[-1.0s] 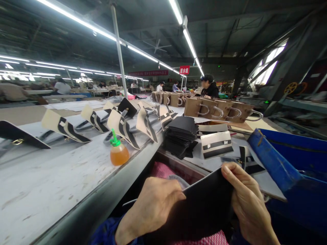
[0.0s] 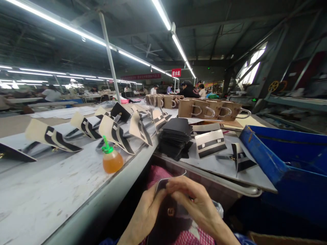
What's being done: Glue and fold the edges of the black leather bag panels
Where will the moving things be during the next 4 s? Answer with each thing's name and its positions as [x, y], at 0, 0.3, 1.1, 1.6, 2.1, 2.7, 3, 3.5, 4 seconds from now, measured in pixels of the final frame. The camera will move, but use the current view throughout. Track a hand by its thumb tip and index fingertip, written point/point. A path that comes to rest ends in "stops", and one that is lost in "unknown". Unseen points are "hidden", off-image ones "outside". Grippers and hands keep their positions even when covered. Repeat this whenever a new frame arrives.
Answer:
black bag panel with wrapped handle: [169, 211] [172, 197] [166, 194] [161, 203] [169, 207] [177, 203] [185, 208] [209, 188] hidden
left hand: [166, 186]/[172, 182] [156, 186]/[165, 186] [147, 172]/[147, 175] [138, 173]/[135, 178] [131, 172]/[129, 178] [140, 170]/[139, 175] [162, 175]/[162, 179] [152, 160]/[154, 161] [144, 165]/[146, 167]
right hand: [175, 190]/[169, 183] [190, 183]/[187, 181] [177, 174]/[181, 181] [154, 187]/[161, 178] [181, 189]/[180, 181] [208, 187]/[205, 182] [191, 195]/[193, 191] [246, 177]/[244, 179] unknown

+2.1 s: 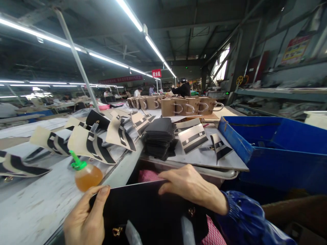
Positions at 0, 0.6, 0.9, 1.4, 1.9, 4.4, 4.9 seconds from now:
black bag panel with wrapped handle: [151, 212] [157, 207] [164, 210] [188, 183] hidden hidden hidden
left hand: [108, 186]/[107, 192] [116, 181]/[117, 187] [139, 181]/[140, 185] [126, 168]/[131, 168] [121, 175]/[126, 175] unknown
right hand: [159, 191]/[160, 183] [184, 184]/[185, 178] [168, 196]/[174, 190] [215, 166]/[216, 168] unknown

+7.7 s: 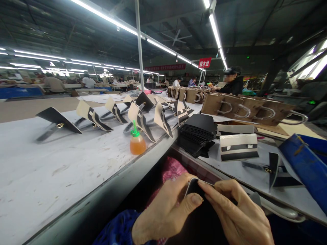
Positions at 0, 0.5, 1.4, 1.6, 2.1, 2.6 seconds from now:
cream and black striped bag panel: [203, 182] [204, 184] [204, 188] [205, 187] [208, 193] [205, 189]
left hand: [204, 193]/[204, 196] [199, 191]/[201, 182] [182, 190]/[187, 187] [182, 190]/[188, 188] [178, 195]/[184, 197] [175, 186]/[179, 191]
right hand: [212, 192]/[198, 179] [210, 193]/[196, 180] [219, 189]/[221, 194] [218, 187]/[220, 190] [227, 187]/[228, 187] [226, 185]/[216, 181]

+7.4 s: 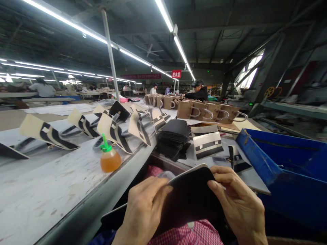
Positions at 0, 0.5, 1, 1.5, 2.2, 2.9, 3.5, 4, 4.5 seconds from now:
cream and black striped bag panel: [181, 199] [188, 204] [192, 201] [198, 202] [191, 211] [177, 196] [165, 201] [181, 203] [322, 120]
black leather lining sheet: [181, 201] [188, 207] [193, 203] [199, 205] [191, 216] [176, 171] [162, 176] [177, 184] [322, 120]
left hand: [166, 184]/[171, 186] [169, 194]/[172, 199] [189, 180]/[195, 180] [193, 177]/[197, 180] [202, 189]/[200, 199] [158, 171]/[164, 164] [142, 173]/[142, 173] unknown
right hand: [209, 178]/[211, 184] [212, 180]/[216, 191] [208, 183]/[212, 193] [207, 181]/[209, 193] [202, 171]/[190, 171] [190, 174]/[191, 178] [161, 179]/[164, 176] [214, 192]/[210, 195] outside

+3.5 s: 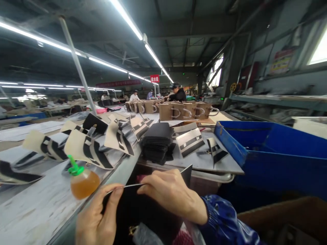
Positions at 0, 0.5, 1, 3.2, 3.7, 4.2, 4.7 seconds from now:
cream and black striped bag panel: [146, 212] [159, 210] [261, 108] hidden hidden hidden hidden
black leather lining sheet: [141, 186] [155, 191] [261, 108] hidden hidden hidden hidden
cream and black striped bag panel: hidden hidden hidden outside outside [150, 212] [120, 203]
black leather lining sheet: hidden hidden hidden hidden hidden [193, 203] [150, 227]
right hand: [138, 190]/[143, 185] [188, 189]/[187, 193] [297, 99]/[304, 108] unknown

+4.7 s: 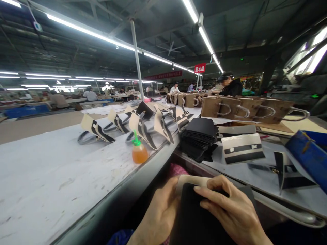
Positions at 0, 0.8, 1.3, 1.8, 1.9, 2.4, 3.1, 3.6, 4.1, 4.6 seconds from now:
cream and black striped bag panel: [192, 184] [199, 183] [204, 187] [204, 189] [204, 190] [198, 185] [201, 186] [199, 193] [198, 190] [200, 190]
black leather lining sheet: [202, 218] [201, 220] [204, 225] [205, 224] [205, 224] [202, 224] stops
left hand: [188, 196]/[189, 181] [185, 200]/[190, 178] [191, 190]/[196, 196] [183, 196]/[188, 193] [183, 197]/[189, 193] [181, 190]/[189, 191] [179, 193]/[186, 196] [181, 201]/[186, 201] [181, 193]/[187, 198] [176, 192]/[181, 197]
right hand: [204, 194]/[194, 189] [205, 191]/[193, 183] [203, 194]/[191, 186] [209, 190]/[211, 185] [209, 190]/[212, 184] [204, 184]/[208, 188] [210, 182]/[211, 189] [207, 182]/[209, 187] [209, 184]/[205, 187] [221, 186]/[214, 181]

